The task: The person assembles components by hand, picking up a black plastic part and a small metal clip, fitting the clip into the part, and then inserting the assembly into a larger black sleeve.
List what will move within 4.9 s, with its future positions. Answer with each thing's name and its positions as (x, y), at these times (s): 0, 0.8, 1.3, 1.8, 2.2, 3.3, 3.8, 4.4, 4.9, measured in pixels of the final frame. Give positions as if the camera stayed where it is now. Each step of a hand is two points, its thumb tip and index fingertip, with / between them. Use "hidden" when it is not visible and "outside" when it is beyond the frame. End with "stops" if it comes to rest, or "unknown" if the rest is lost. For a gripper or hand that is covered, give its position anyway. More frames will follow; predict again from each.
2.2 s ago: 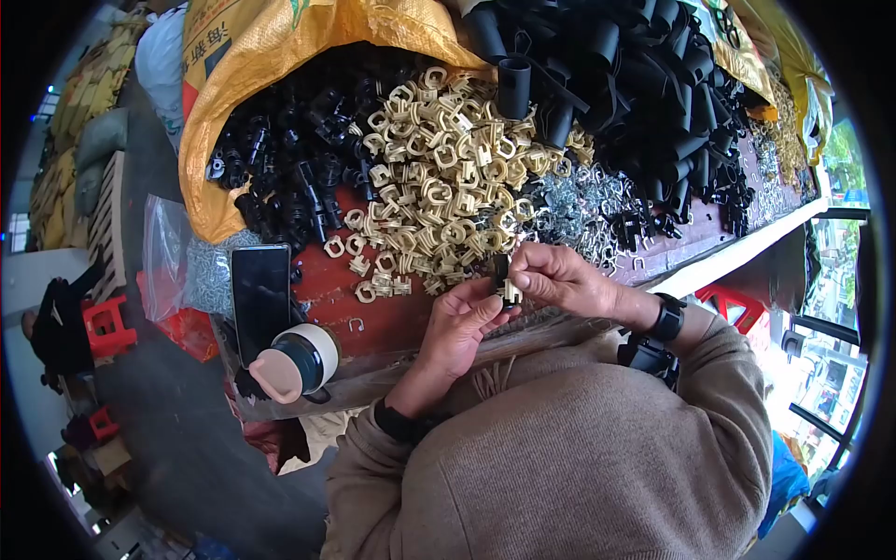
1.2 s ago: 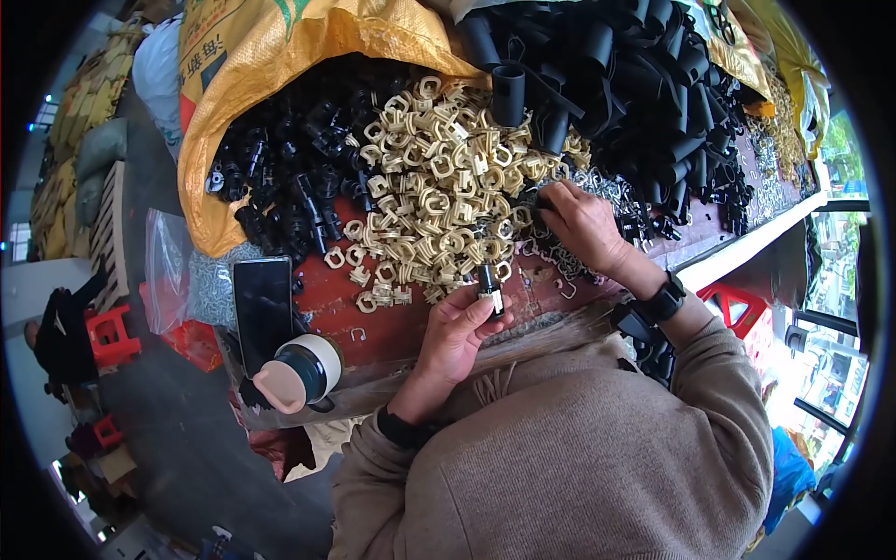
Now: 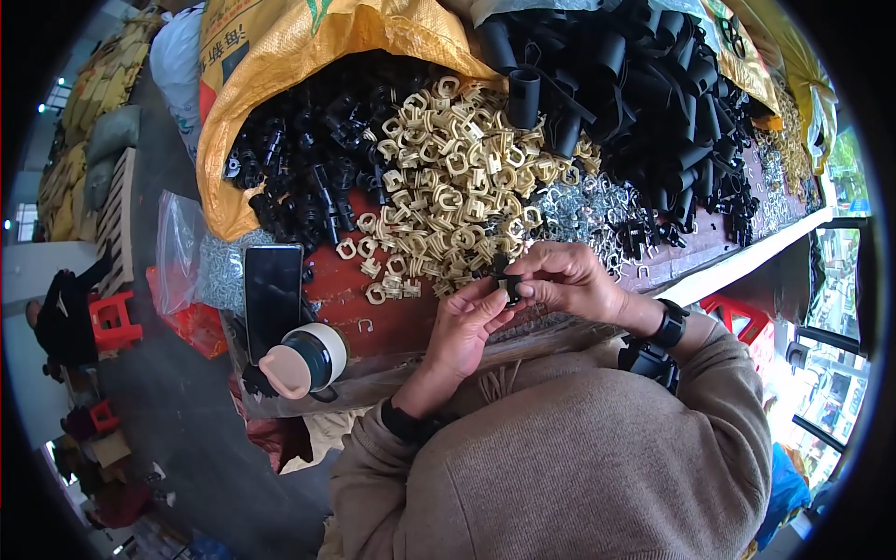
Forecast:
small black button: (512, 288) (495, 292) (494, 286) hidden hidden hidden hidden hidden hidden
black plastic sleeve: (564, 133) (565, 128) (578, 172) (541, 262) (538, 277) (543, 301) (533, 282) (539, 309) (550, 298)
left hand: (498, 293)/(507, 275) (489, 294)/(501, 287) (492, 289)/(494, 274) (502, 291)/(502, 272) (498, 293)/(498, 275) (502, 298)/(509, 283) (499, 289)/(495, 266) (523, 314)/(504, 253) (523, 312)/(505, 255)
right hand: (523, 292)/(509, 273) (588, 155)/(579, 123) (568, 185)/(567, 135) (532, 287)/(540, 244) (539, 306)/(539, 257) (549, 324)/(547, 280) (539, 314)/(534, 253) (544, 368)/(495, 290) (545, 340)/(519, 289)

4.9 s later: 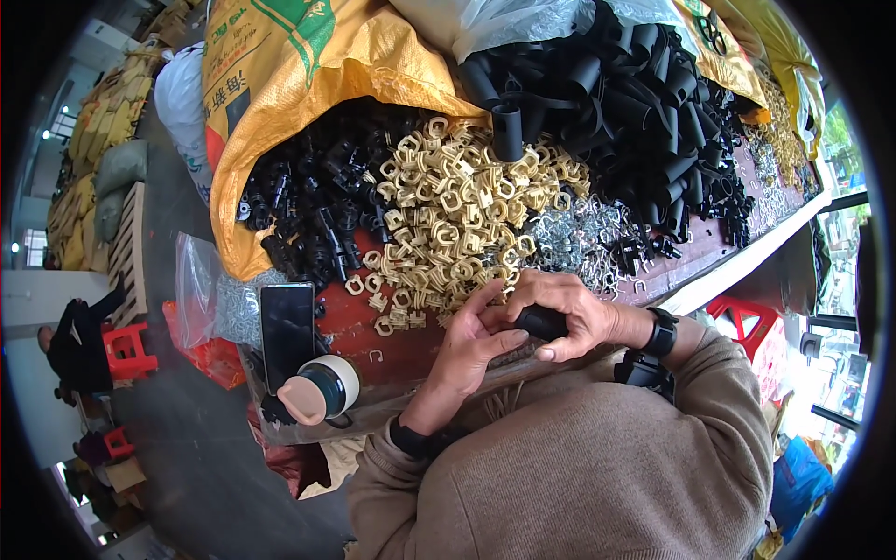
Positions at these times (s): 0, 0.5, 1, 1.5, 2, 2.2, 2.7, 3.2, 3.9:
black plastic sleeve: (542, 323) (726, 354) hidden hidden hidden hidden hidden hidden hidden
black plastic valve core: hidden hidden hidden hidden hidden hidden (395, 280) (461, 315) (492, 316)
left hand: (522, 337)/(504, 283) (390, 287)/(355, 264) (379, 269)/(363, 250) (379, 262)/(364, 243) (388, 278)/(376, 253) (381, 283)/(369, 258) (400, 294)/(384, 280) (445, 321)/(460, 303) (476, 329)/(492, 311)
right hand: (541, 362)/(515, 317) (715, 343)/(713, 344) (632, 326)/(634, 323) (536, 324)/(530, 316) (505, 311)/(497, 303) (508, 310)/(499, 303) (521, 304)/(508, 293) (524, 299)/(515, 292) (525, 327)/(519, 319)

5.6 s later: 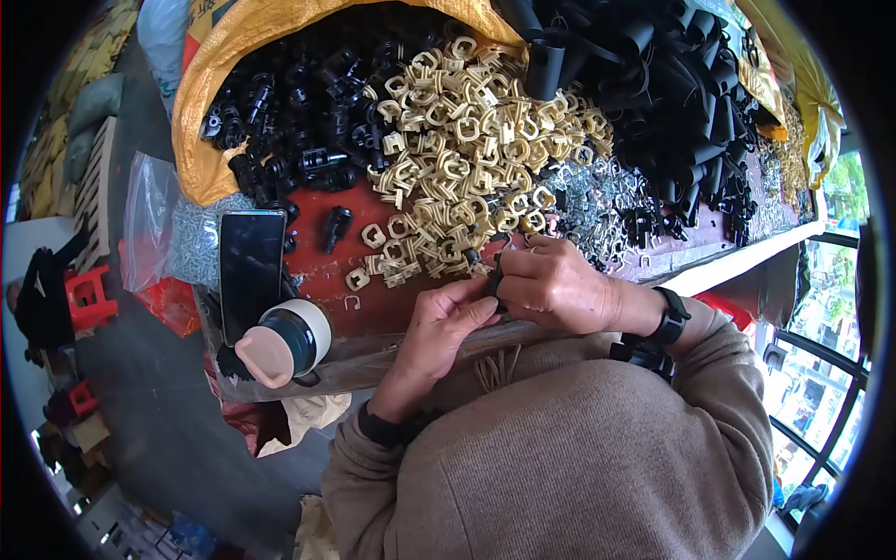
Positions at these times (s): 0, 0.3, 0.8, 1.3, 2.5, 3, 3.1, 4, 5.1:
black plastic valve core: (494, 284) (487, 275) (505, 286) (503, 285) (511, 279) (507, 268) (508, 269) (513, 274) (491, 268)
left hand: (485, 297)/(492, 280) (485, 299)/(490, 280) (490, 299)/(500, 275) (490, 300)/(502, 284) (491, 292)/(511, 274) (491, 286)/(502, 266) (493, 287)/(504, 267) (505, 297)/(515, 279) (486, 286)/(491, 264)
right hand: (517, 308)/(521, 296) (512, 306)/(514, 295) (618, 246)/(620, 235) (616, 238)/(618, 236) (537, 290)/(535, 279) (537, 272)/(534, 285) (535, 279)/(531, 286) (529, 293)/(535, 288) (609, 160)/(610, 147)

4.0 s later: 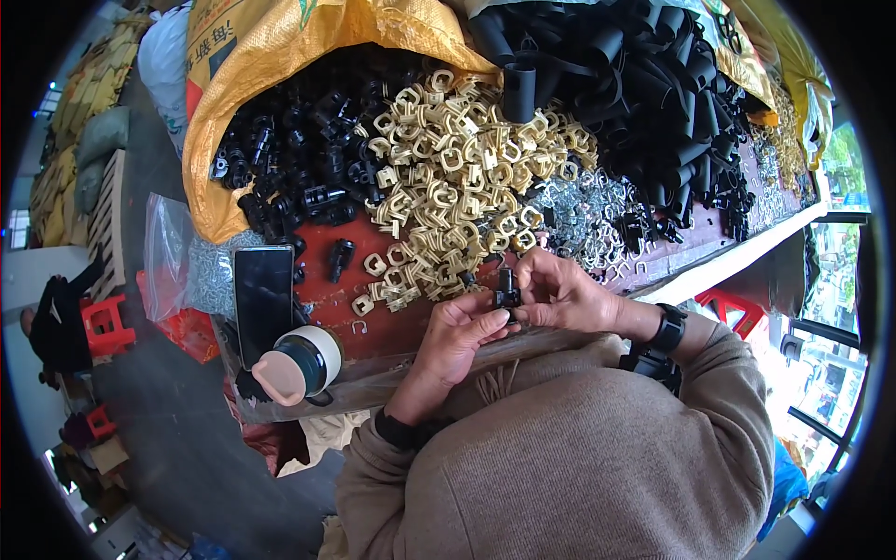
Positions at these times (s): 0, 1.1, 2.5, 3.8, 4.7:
black plastic valve core: (507, 291) (487, 286) (503, 296) (421, 291) (457, 281)
beige plastic clip: hidden hidden (506, 297) (424, 298) (464, 291)
left hand: (500, 313)/(509, 296) (482, 304)/(487, 282) (486, 301)/(504, 294) (417, 305)/(423, 288) (456, 301)/(458, 283)
right hand: (522, 308)/(528, 302) (596, 171)/(596, 158) (510, 290)/(513, 281) (469, 278)/(461, 270) (477, 295)/(467, 283)

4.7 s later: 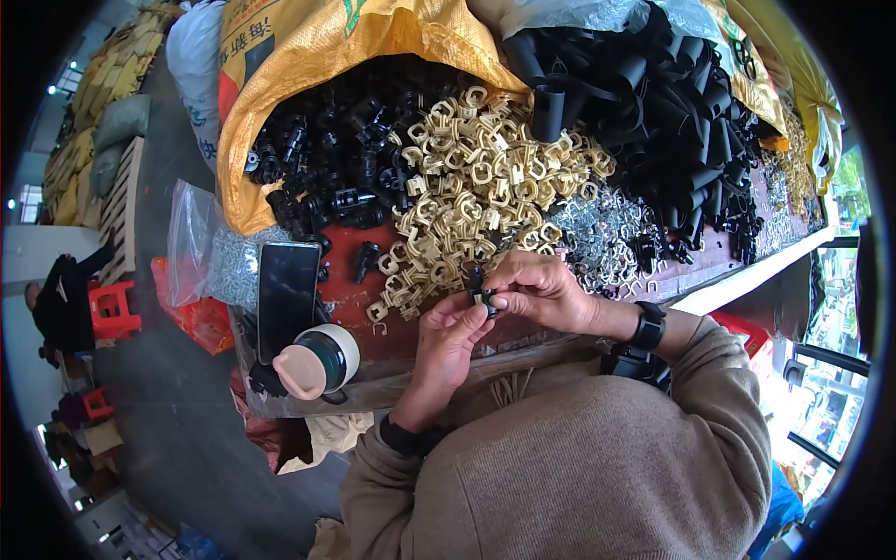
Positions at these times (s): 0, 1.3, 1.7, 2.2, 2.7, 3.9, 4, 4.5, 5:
black plastic valve core: (479, 290) (486, 292) (494, 297) (494, 309) (486, 307) (490, 300) (497, 304) (498, 294) hidden
black plastic sleeve: (547, 115) (537, 123) (541, 290) (547, 289) (530, 306) (524, 311) (525, 315) (526, 303) (531, 309)
left hand: (477, 308)/(479, 292) (477, 303)/(482, 285) (475, 300)/(482, 279) (491, 320)/(489, 295) (494, 314)/(487, 293) (507, 315)/(466, 251) (509, 320)/(468, 253) (517, 319)/(489, 253) (531, 331)/(512, 262)
right hand: (498, 303)/(490, 291) (538, 143)/(544, 109) (537, 303)/(522, 274) (549, 318)/(532, 275) (530, 331)/(515, 289) (529, 358)/(491, 268) (534, 363)/(483, 272) (551, 350)/(488, 278) (550, 314)/(500, 297)

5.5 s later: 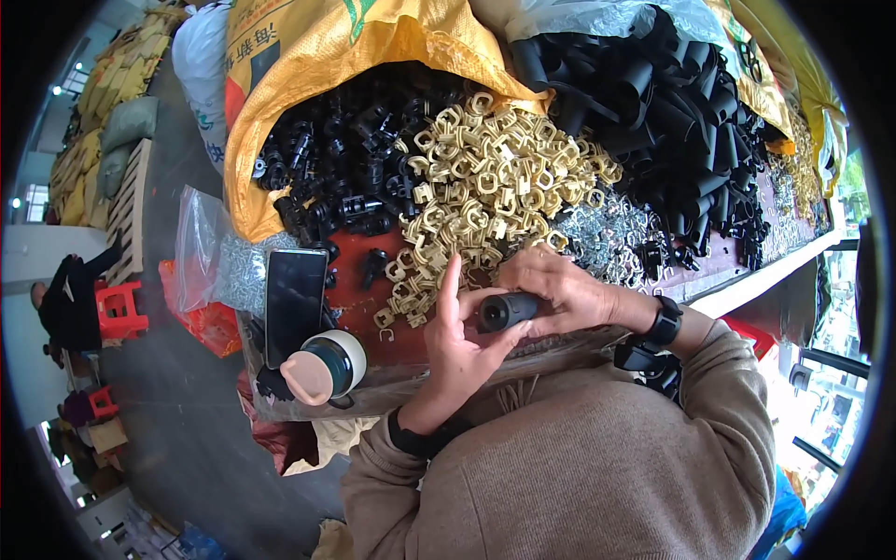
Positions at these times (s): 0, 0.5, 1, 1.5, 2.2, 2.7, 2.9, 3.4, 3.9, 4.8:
black plastic sleeve: (508, 311) (661, 314) hidden hidden hidden hidden hidden hidden hidden hidden
left hand: (529, 326)/(465, 257) (464, 314)/(426, 270) (440, 293)/(414, 257) (462, 307)/(446, 273) (542, 342)/(543, 328) (535, 327)/(524, 323) (524, 333)/(512, 326) (459, 325)/(400, 281) (466, 318)/(405, 276) (448, 293)/(377, 279)
right hand: (522, 335)/(504, 282) (664, 349)/(657, 315) (699, 393)/(702, 388) (567, 306)/(566, 297) (542, 338)/(535, 339) (540, 326)/(529, 329) (534, 328)/(527, 332) (549, 301)/(548, 304) (567, 292)/(569, 296) (584, 284)/(584, 285)

